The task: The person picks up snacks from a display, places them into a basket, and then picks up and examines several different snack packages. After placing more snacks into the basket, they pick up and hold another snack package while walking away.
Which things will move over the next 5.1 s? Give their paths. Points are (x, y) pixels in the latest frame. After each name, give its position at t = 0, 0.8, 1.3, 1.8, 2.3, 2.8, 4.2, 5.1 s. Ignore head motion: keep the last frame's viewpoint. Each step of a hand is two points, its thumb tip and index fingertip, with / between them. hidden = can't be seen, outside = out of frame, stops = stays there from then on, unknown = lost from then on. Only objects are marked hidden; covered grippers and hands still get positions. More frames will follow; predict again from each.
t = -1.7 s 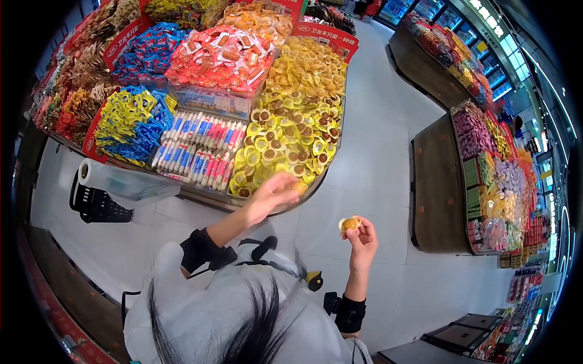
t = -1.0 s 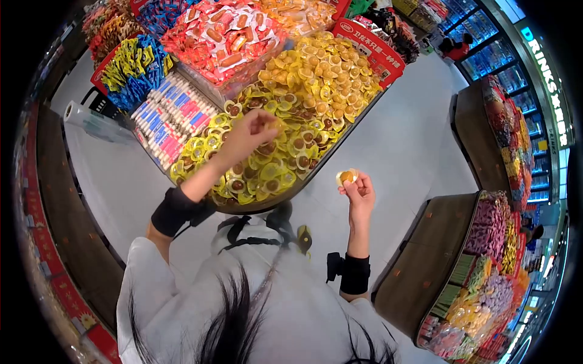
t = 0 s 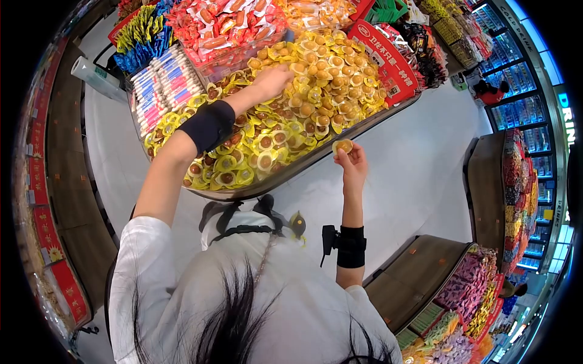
golden egg snack in yellow wrapper: (343, 147) (327, 95) hidden hidden hidden hidden hidden hidden
left hand: (286, 86)/(288, 79) (237, 113)/(234, 106) (231, 129)/(230, 119) (175, 155)/(170, 143) (98, 211)/(94, 203) (75, 230)/(73, 224) (41, 122)/(42, 119) (58, 64)/(60, 62)
right hand: (342, 149)/(346, 141) (326, 100)/(331, 90) (316, 144)/(319, 133) (249, 150)/(247, 138) (143, 189)/(140, 180) (96, 194)/(95, 189) (59, 103)/(61, 101) (75, 58)/(77, 56)

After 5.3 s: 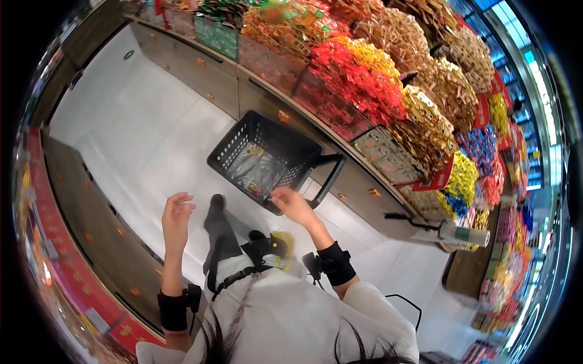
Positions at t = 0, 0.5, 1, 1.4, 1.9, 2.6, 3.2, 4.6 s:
left hand: (187, 207)/(186, 193) (179, 136)/(183, 128) (207, 131)/(212, 125) (223, 129)/(225, 123) (205, 129)/(206, 125) (205, 134)/(206, 132) unknown
right hand: (274, 199)/(275, 193) (249, 171)/(253, 170) (250, 168)/(255, 166) (266, 144)/(268, 143) (248, 158)/(248, 157) (257, 153)/(258, 151) (257, 154)/(258, 150) (249, 144)/(252, 148)

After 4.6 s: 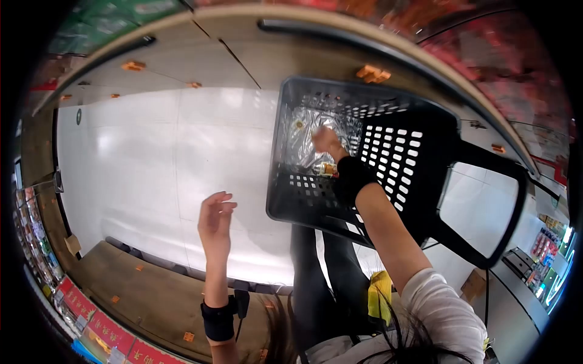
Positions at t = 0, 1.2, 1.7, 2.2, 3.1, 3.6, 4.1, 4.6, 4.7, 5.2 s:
brown egg snack in yellow wrapper: hidden hidden hidden hidden hidden (509, 357) (538, 308) (555, 276) (556, 270) (559, 253)

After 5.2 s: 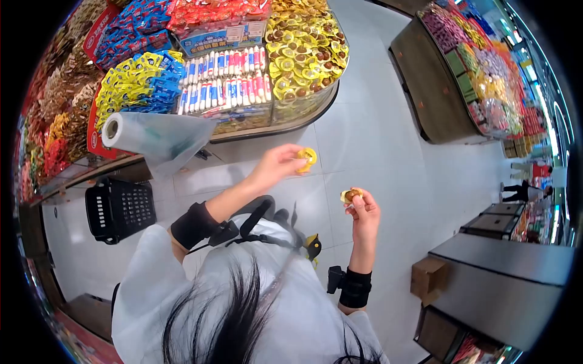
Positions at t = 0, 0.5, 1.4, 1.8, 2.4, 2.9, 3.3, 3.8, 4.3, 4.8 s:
brown egg snack in yellow wrapper: (351, 196) (382, 115) (332, 53) hidden hidden hidden hidden hidden hidden hidden
golden egg snack in yellow wrapper: (306, 159) (317, 83) (309, 40) (316, 9) outside outside hidden hidden hidden hidden
left hand: (304, 162)/(308, 153) (318, 83)/(315, 79) (311, 39)/(302, 39) (321, 10)/(311, 9) outside outside outside (310, 34)/(302, 32) (321, 81)/(311, 80) (338, 163)/(326, 163)
right hand: (356, 197)/(351, 190) (385, 115)/(382, 112) (337, 53)/(334, 47) (345, 26)/(341, 23) (351, 16)/(348, 15) (351, 16)/(347, 16) (346, 17)/(342, 17) (338, 19)/(333, 19) (341, 40)/(334, 41) (337, 102)/(329, 104)

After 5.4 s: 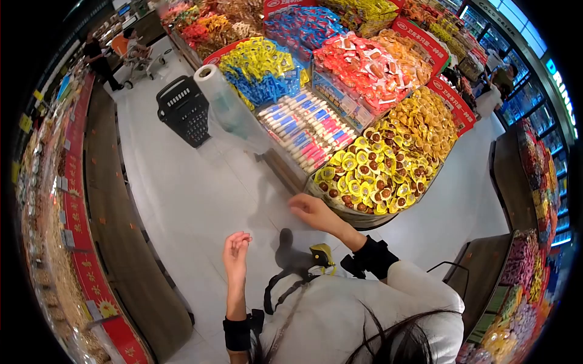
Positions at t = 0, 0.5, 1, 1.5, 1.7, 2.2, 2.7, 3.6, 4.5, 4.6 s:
blue and red fish tofu packet: hidden hidden hidden hidden hidden hidden hidden (285, 16) (280, 0) outside
left hand: (245, 241)/(243, 233) (253, 178)/(254, 171) (269, 150)/(273, 144) (233, 146)/(236, 145) (212, 136)/(215, 137) (212, 45)/(214, 44) (256, 21)/(261, 19) (286, 21)/(289, 18) outside outside
right hand: (293, 210)/(290, 205) (299, 158)/(296, 154) (314, 146)/(313, 142) (281, 118)/(282, 116) (278, 117)/(279, 116) (292, 114)/(294, 113) (273, 95)/(276, 93) (273, 75)/(276, 77) (279, 51)/(282, 53) (277, 39)/(281, 42)

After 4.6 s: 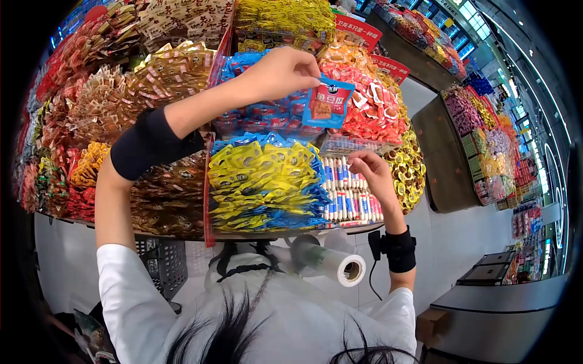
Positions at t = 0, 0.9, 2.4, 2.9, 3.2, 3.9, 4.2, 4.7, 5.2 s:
blue and red fish tofu packet: (328, 103) (275, 153) (310, 89) (309, 90) (309, 90) hidden hidden hidden hidden
blue and red fish tofu packet: hidden hidden hidden (312, 117) (316, 119) (269, 127) (251, 150) (243, 151) (240, 155)
left hand: (316, 83)/(312, 79) (259, 134)/(259, 135) (223, 173)/(224, 158) (230, 176)/(231, 163) (233, 177)/(235, 164) (243, 150)/(242, 137) (243, 161)/(244, 155) (237, 163)/(239, 155) (241, 175)/(240, 163)
right hand: (355, 160)/(351, 157) (298, 168)/(302, 171) (318, 87)/(319, 84) (325, 114)/(329, 108) (325, 116)/(327, 114) (287, 103)/(291, 103) (261, 121)/(264, 123) (254, 123)/(256, 125) (249, 130)/(253, 134)

